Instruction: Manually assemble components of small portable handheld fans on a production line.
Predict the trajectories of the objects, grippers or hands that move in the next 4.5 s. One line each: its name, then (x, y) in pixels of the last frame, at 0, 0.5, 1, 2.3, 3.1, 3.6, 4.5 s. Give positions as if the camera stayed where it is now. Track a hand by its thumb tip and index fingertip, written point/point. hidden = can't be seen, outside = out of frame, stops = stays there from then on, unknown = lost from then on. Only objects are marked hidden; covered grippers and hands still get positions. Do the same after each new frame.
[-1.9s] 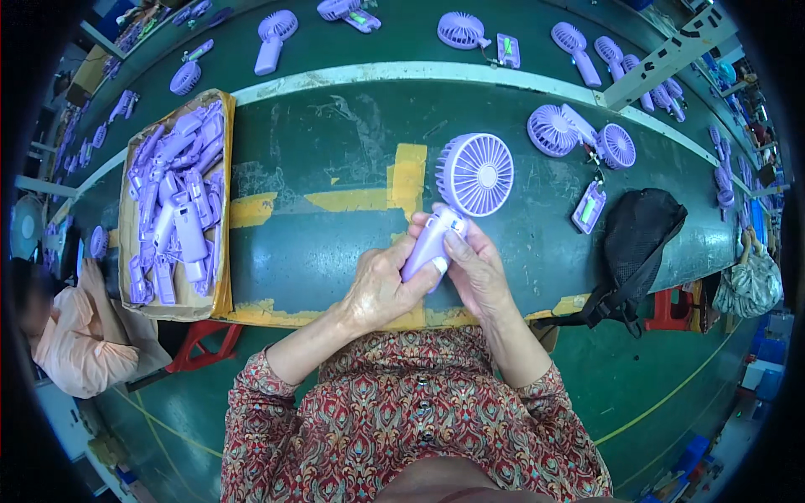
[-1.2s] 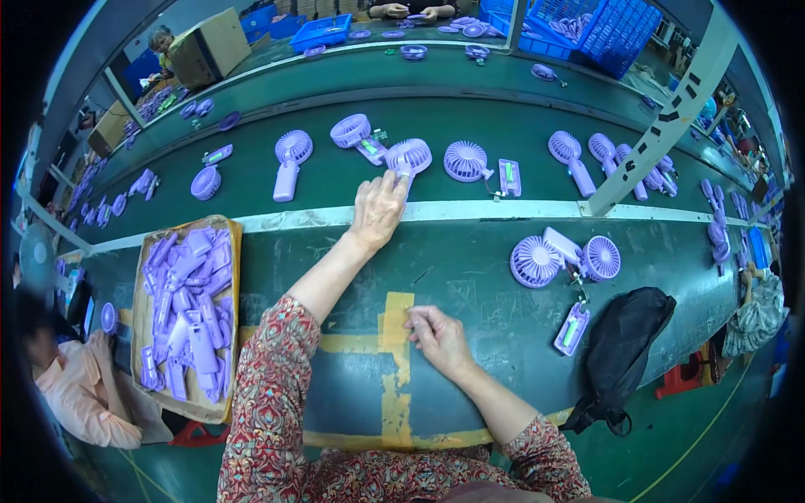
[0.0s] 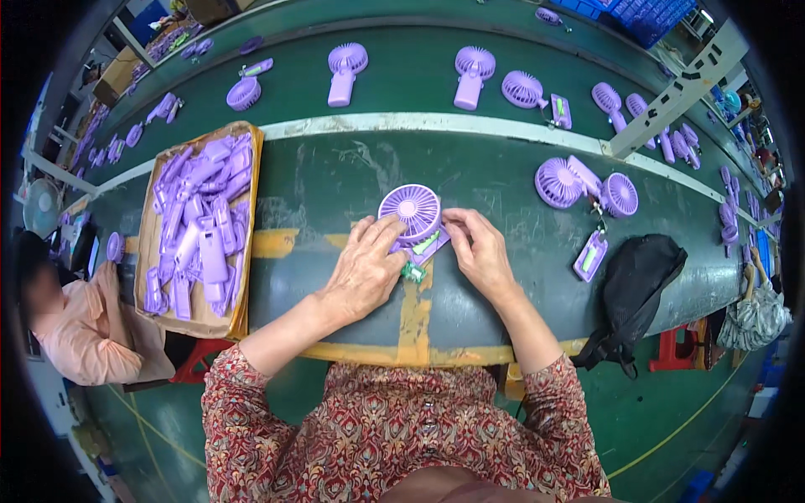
purple handheld fan with wired battery handle: (414, 225) (407, 250) (375, 253) (415, 283) (429, 270) stops
left hand: (393, 266)/(401, 254) (409, 251)/(393, 210) (361, 231)/(344, 201) (415, 263)/(388, 217) (421, 309)/(427, 291) (407, 298)/(408, 288) (409, 292)/(409, 287)
right hand: (452, 228)/(450, 215) (444, 276)/(447, 248) (427, 286)/(436, 266) (418, 297)/(412, 302) (432, 283)/(424, 284) (449, 272)/(427, 280) (444, 281)/(424, 285)

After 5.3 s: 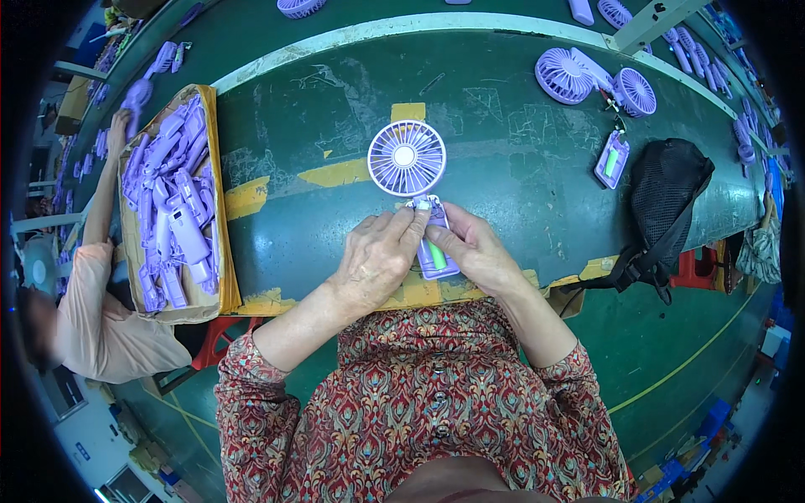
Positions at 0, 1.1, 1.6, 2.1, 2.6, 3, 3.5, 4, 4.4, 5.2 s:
purple handheld fan with wired battery handle: (418, 194) (419, 191) (431, 183) (432, 187) (425, 181) (439, 186) (426, 180) (428, 183) (426, 182) (420, 182)
purple handle cover: (187, 233) (187, 233) (187, 233) (187, 233) (187, 233) (187, 233) (182, 223) (370, 218) (374, 216) (420, 228)
left hand: (405, 241)/(425, 211) (410, 234)/(432, 206) (402, 245)/(403, 232) (426, 223)/(432, 212) (427, 229)/(423, 223) (397, 233)/(397, 224) (186, 196)/(180, 194) (362, 243)/(337, 207) (383, 248)/(354, 226) (429, 262)/(393, 214)
right hand: (427, 228)/(417, 205) (439, 215)/(424, 210) (437, 199)/(417, 202) (442, 198)/(428, 201) (432, 197)/(420, 198) (451, 200)/(434, 204) (436, 192)/(416, 195) (438, 198)/(418, 200) (439, 198)/(420, 198) (441, 230)/(419, 192)

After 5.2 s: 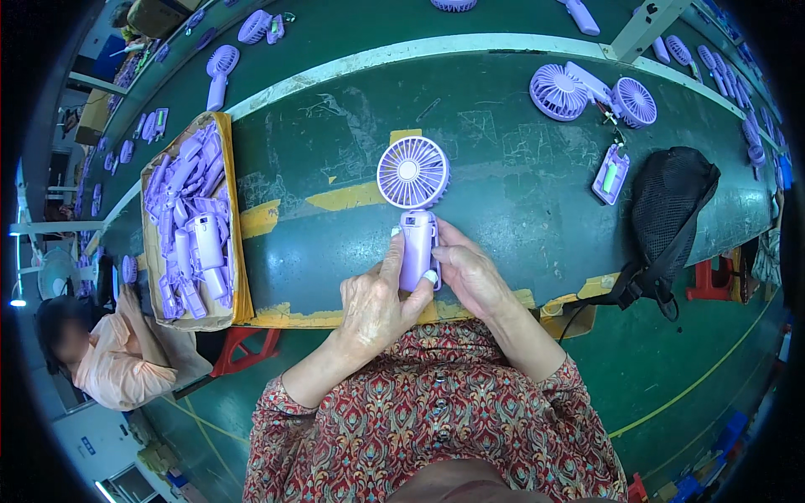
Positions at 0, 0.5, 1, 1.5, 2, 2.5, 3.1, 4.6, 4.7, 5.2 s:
purple handheld fan with wired battery handle: (416, 206) (416, 208) (416, 208) (417, 212) (424, 215) stops
purple handle cover: (416, 249) (418, 252) (418, 252) (417, 257) (424, 258) (427, 253) (370, 210) (370, 210) (370, 210) (379, 216)
left hand: (426, 281)/(392, 236) (428, 287)/(393, 239) (429, 285)/(394, 239) (429, 292)/(397, 246) (438, 297)/(402, 250) (440, 288)/(406, 236) (406, 253)/(404, 232) (413, 238)/(413, 231) (414, 238)/(414, 231) (385, 239)/(361, 209)
right hand: (435, 252)/(418, 215) (434, 256)/(416, 217) (430, 254)/(415, 220) (429, 260)/(416, 221) (430, 244)/(419, 225) (437, 239)/(426, 222) (446, 231)/(432, 224) (440, 237)/(424, 225) stops

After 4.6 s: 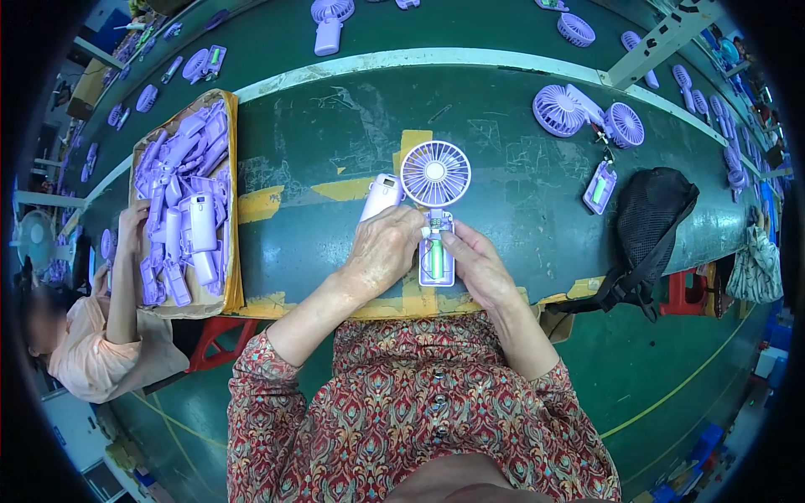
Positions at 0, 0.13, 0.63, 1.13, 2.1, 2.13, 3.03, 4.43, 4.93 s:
purple handheld fan with wired battery handle: (436, 207) (437, 208) (436, 208) (438, 207) (437, 208) (436, 209) (436, 213) (361, 6) outside
purple handle cover: (381, 201) (381, 201) (387, 209) (425, 248) (425, 253) (424, 253) (431, 254) hidden hidden
purple handheld fan with wired battery handle: (406, 4) (406, 4) (406, 4) (406, 4) (406, 4) (406, 4) (406, 4) (406, 4) outside
left hand: (419, 232)/(419, 225) (419, 232)/(419, 226) (389, 232)/(368, 201) (427, 278)/(399, 229) (431, 280)/(406, 238) (431, 281)/(406, 239) (433, 283)/(409, 240) (356, 37)/(339, 21) (384, 40)/(364, 19)
right hand: (444, 233)/(428, 222) (447, 232)/(430, 221) (444, 232)/(427, 222) (442, 234)/(426, 220) (441, 253)/(423, 219) (441, 254)/(423, 220) (432, 242)/(423, 224) (535, 64)/(534, 68) (523, 9)/(539, 5)

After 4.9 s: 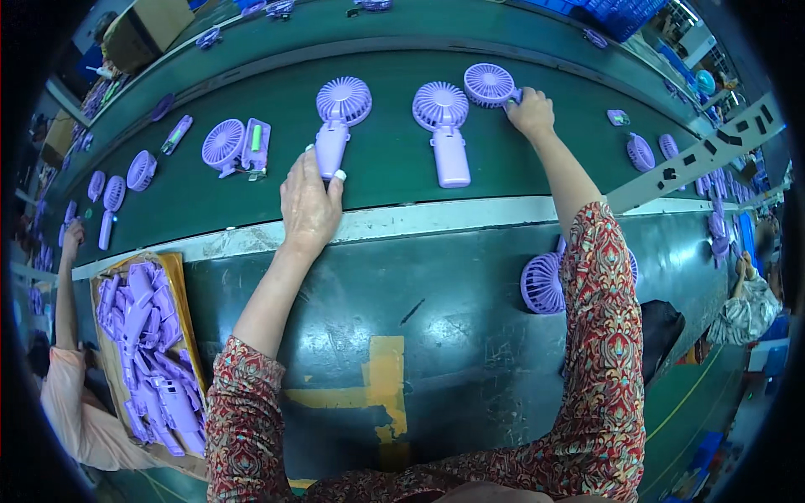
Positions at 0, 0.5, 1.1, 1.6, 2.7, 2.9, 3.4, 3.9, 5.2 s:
purple handheld fan with wired battery handle: (337, 124) (598, 386) stops
purple handheld fan with wired battery handle: (498, 88) (497, 218) (351, 410) (352, 420) (336, 422) (374, 459) (381, 450) (392, 427) (404, 402)
left hand: (335, 177)/(309, 147) (344, 250)/(326, 222) (354, 409)/(320, 355) (334, 434)/(302, 386) (297, 480)/(255, 413) outside/(329, 469) (376, 480)/(346, 423) (375, 447)/(354, 428) (390, 441)/(387, 441)
right hand: (505, 101)/(524, 93) (501, 211)/(498, 207) (391, 463)/(385, 428) (411, 444)/(399, 422) (428, 441)/(412, 426) (416, 437)/(399, 431) (392, 491)/(388, 475) (397, 458)/(392, 446) (427, 415)/(402, 415)

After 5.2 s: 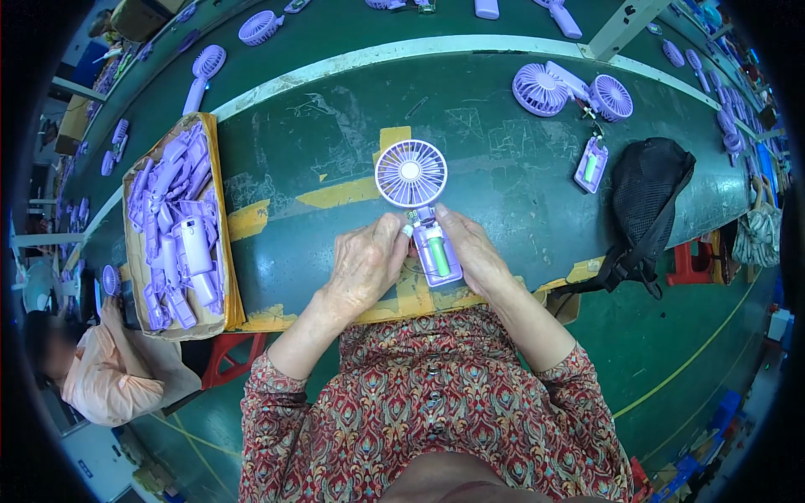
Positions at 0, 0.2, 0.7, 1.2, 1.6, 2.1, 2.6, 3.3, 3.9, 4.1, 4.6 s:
purple handle cover: hidden hidden hidden hidden hidden hidden hidden hidden (346, 214) (369, 231) (365, 241)
left hand: (403, 233)/(399, 228) (406, 233)/(403, 228) (407, 237)/(405, 228) (407, 248)/(425, 226) (413, 252)/(427, 230) (396, 247)/(412, 229) (420, 253)/(418, 248) (202, 178)/(197, 176) (340, 212)/(340, 206) (353, 238)/(354, 212) (341, 252)/(366, 223)
right hand: (441, 205)/(418, 218) (440, 210)/(420, 219) (438, 214)/(419, 222) (436, 230)/(419, 224) (427, 244)/(415, 225) (437, 219)/(419, 226) (433, 225)/(418, 222) (440, 222)/(421, 223) (437, 223)/(419, 222) stops

